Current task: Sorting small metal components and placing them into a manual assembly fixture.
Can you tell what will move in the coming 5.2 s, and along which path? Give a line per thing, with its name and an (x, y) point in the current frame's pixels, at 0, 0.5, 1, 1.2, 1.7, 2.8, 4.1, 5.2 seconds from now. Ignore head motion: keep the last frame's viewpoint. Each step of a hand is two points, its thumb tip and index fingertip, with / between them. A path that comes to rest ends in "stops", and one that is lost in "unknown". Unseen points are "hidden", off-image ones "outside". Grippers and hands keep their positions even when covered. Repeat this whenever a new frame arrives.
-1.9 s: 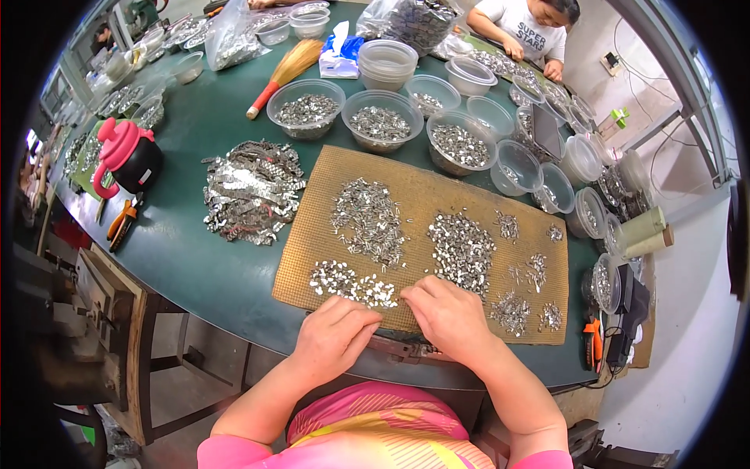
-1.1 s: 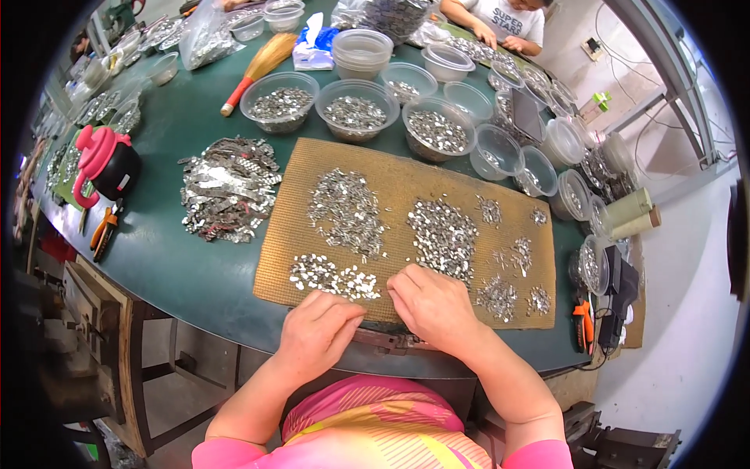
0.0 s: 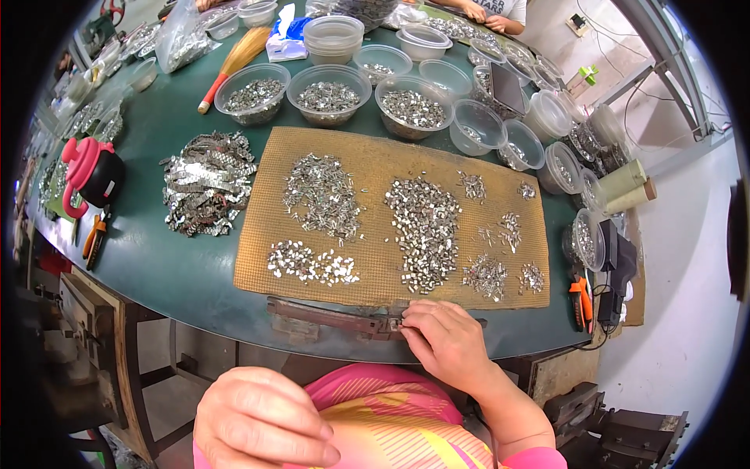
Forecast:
hinged metal assembly fixture: (387, 325) (387, 325) (387, 325) (424, 324) (433, 325) stops
left hand: outside outside outside/(383, 454) (390, 331)/(398, 312) (393, 302)/(396, 290) (389, 254)/(389, 245) (417, 311)/(419, 304) (441, 295)/(443, 287)
right hand: (406, 330)/(408, 322) (469, 353)/(475, 340) (477, 324)/(479, 314) (474, 328)/(477, 318) (451, 305)/(441, 288) (466, 290)/(465, 284) (460, 291)/(460, 282) (459, 285)/(461, 282)

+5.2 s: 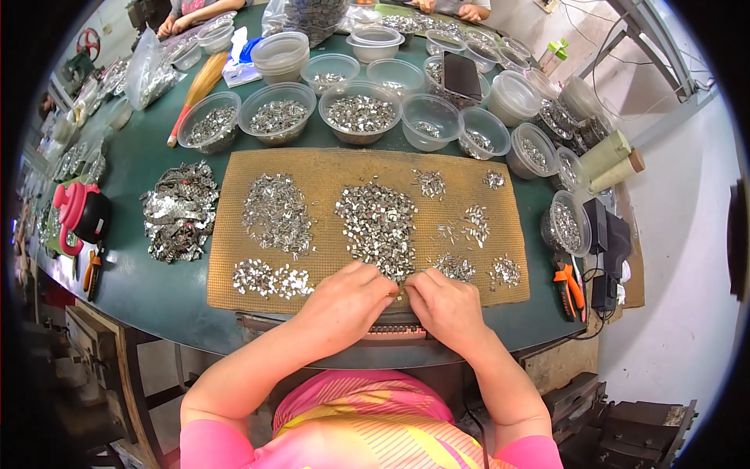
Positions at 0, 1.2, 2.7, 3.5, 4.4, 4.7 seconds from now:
left hand: (386, 301)/(388, 293) (371, 321)/(369, 313) (377, 330)/(381, 322) (372, 305)/(367, 298) (352, 304)/(349, 298) (348, 305)/(349, 297)
right hand: (411, 289)/(412, 286) (398, 301)/(402, 296) (414, 331)/(418, 324) (391, 300)/(396, 294) (396, 300)/(399, 293) (395, 290)/(401, 284)

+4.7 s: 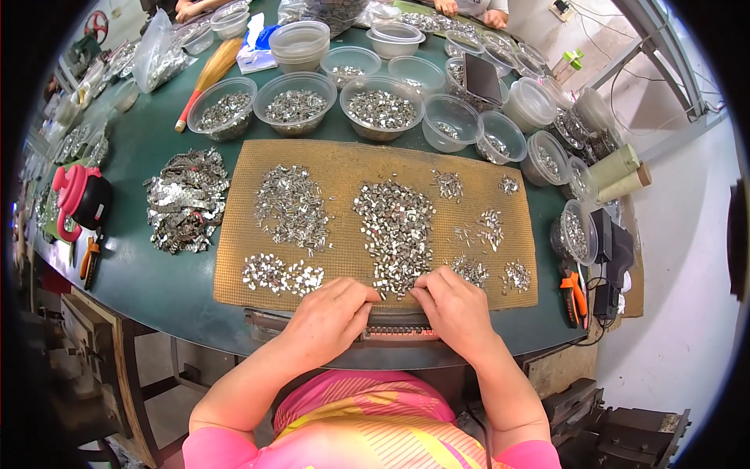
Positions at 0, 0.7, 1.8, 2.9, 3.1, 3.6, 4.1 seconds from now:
left hand: (369, 306)/(370, 297) (369, 308)/(371, 301) (398, 339)/(402, 331) (375, 323)/(375, 315) (378, 327)/(378, 320) (383, 335)/(390, 325) (385, 326)/(390, 320)
right hand: (414, 292)/(421, 286) (407, 333)/(407, 325) (411, 296)/(416, 291) (413, 330)/(414, 324) (410, 336)/(409, 328) (444, 328)/(445, 320) (442, 330)/(449, 324)

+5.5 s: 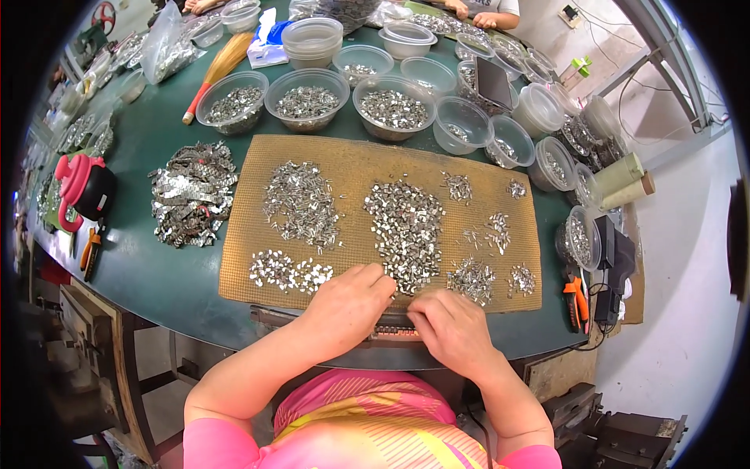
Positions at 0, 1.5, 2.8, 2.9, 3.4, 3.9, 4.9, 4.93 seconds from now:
hinged metal assembly fixture: (395, 332) (395, 332) (395, 332) (395, 332) (395, 332) (395, 332) (414, 339) (415, 340)
left hand: (384, 302)/(382, 294) (366, 318)/(364, 311) (370, 329)/(371, 319) (369, 329)/(371, 320) (367, 330)/(372, 322) (347, 328)/(350, 317) (342, 399)/(332, 378) (358, 406)/(354, 384)
right hand: (411, 315)/(416, 310) (393, 334)/(392, 323) (383, 335)/(387, 326) (384, 336)/(387, 326) (389, 335)/(393, 326) (434, 327)/(439, 319) (460, 333)/(465, 323) (463, 333)/(467, 323)

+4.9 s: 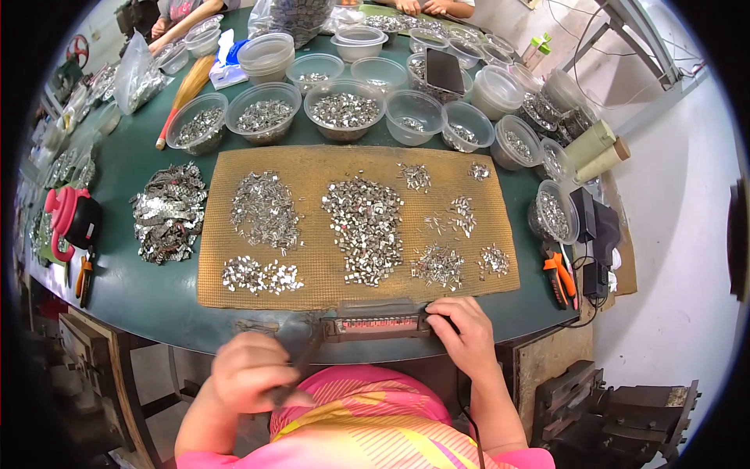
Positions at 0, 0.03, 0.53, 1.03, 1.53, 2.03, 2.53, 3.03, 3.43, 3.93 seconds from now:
hinged metal assembly fixture: (370, 326) (372, 326) (418, 324) (388, 332) (384, 335) (370, 332) stops
left hand: (310, 391)/(293, 368) (324, 397)/(313, 372) (394, 342)/(404, 314) (338, 346)/(335, 320) (342, 349)/(336, 328) (335, 349)/(328, 324) (296, 293)/(294, 279) (296, 243)/(296, 238) (297, 262)/(296, 254) (314, 299)/(314, 290)
right hand: (429, 319)/(433, 309) (432, 320)/(434, 309) (447, 324)/(446, 308) (428, 355)/(431, 334) (426, 355)/(418, 318) (423, 190)/(430, 186) (432, 193)/(436, 191) (427, 316)/(427, 309) (416, 334)/(416, 327) (425, 333)/(418, 325)

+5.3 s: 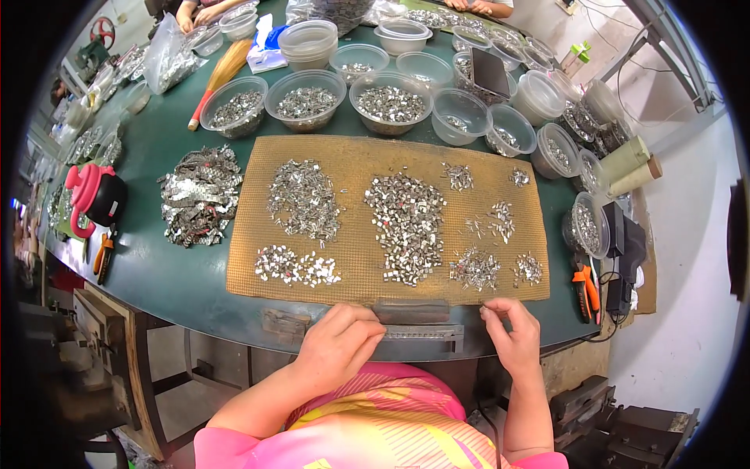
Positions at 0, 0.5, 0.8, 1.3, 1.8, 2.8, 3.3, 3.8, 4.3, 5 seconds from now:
left hand: (378, 337)/(380, 329) (375, 343)/(381, 332) (374, 342)/(381, 328) (373, 340)/(378, 327) (318, 280)/(318, 267) (338, 270)/(334, 262) (346, 296)/(347, 277) (367, 316)/(369, 310) (378, 335)/(381, 329) (381, 339)/(388, 331)
right hand: (485, 313)/(488, 304) (447, 336)/(449, 330) (440, 336)/(442, 329) (454, 335)/(452, 324) (478, 307)/(486, 301) (439, 336)/(440, 329) (438, 334)/(441, 329) (443, 339)/(443, 329) (492, 289)/(503, 290) (491, 302)/(495, 300)

